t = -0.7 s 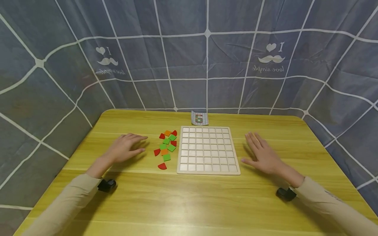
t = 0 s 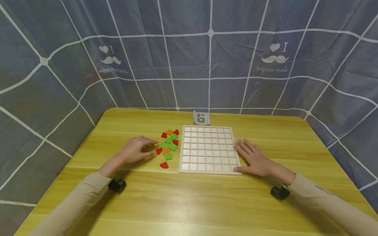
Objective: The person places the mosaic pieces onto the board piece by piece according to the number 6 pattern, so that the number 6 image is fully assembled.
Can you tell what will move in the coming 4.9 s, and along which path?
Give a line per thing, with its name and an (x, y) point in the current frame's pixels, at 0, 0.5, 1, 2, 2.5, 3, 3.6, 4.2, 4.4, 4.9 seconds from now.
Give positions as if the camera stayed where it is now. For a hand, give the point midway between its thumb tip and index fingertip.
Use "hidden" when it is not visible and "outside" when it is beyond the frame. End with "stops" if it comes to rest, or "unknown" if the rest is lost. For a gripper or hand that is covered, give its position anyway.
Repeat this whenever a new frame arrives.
left hand: (154, 149) (156, 150) (159, 158) (163, 166) stops

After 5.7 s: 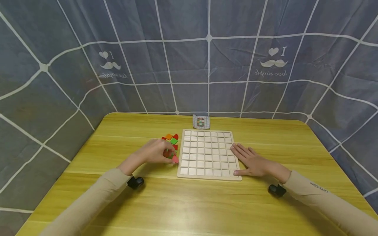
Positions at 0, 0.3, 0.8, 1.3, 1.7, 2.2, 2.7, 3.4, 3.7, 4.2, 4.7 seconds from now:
red quarter-circle mosaic piece: (175, 159) (182, 156) (190, 151) (199, 145) (204, 142) (208, 140) (213, 139) stops
left hand: (173, 160) (179, 156) (187, 150) (196, 146) (202, 143) (205, 140) (211, 139) stops

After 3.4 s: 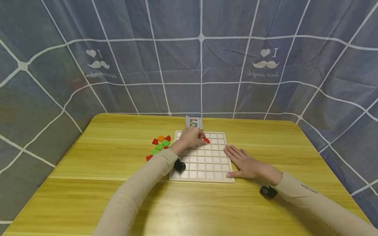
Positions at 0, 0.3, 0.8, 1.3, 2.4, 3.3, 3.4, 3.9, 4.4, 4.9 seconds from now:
left hand: (205, 141) (205, 141) (205, 141) (205, 141) (188, 136) (162, 137) (161, 137) stops

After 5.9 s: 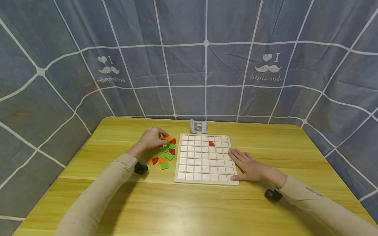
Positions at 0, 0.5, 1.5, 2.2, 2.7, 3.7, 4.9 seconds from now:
orange square mosaic piece: (169, 138) (178, 139) (198, 139) (204, 141) stops
left hand: (167, 140) (176, 140) (197, 141) (202, 142) (204, 143) (205, 143) (178, 133)

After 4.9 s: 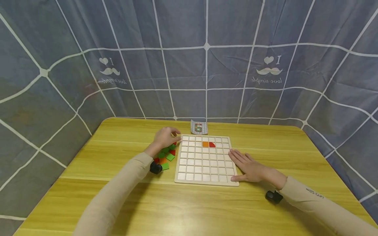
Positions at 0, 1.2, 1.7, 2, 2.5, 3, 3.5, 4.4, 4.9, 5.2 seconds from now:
left hand: (179, 136) (173, 141) (172, 141) (174, 140) (173, 140) (172, 140) (171, 140) (171, 139) (175, 138) (180, 139)

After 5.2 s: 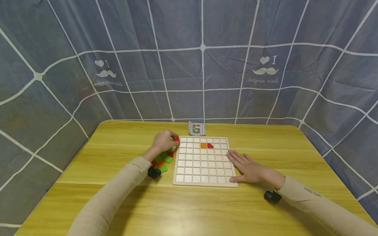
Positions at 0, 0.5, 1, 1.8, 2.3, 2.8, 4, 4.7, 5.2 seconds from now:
red quarter-circle mosaic piece: (177, 140) (183, 140) (191, 141) (196, 143) stops
left hand: (177, 140) (183, 142) (191, 143) (197, 145) (197, 145) (198, 145) (182, 139) (168, 146) (167, 148)

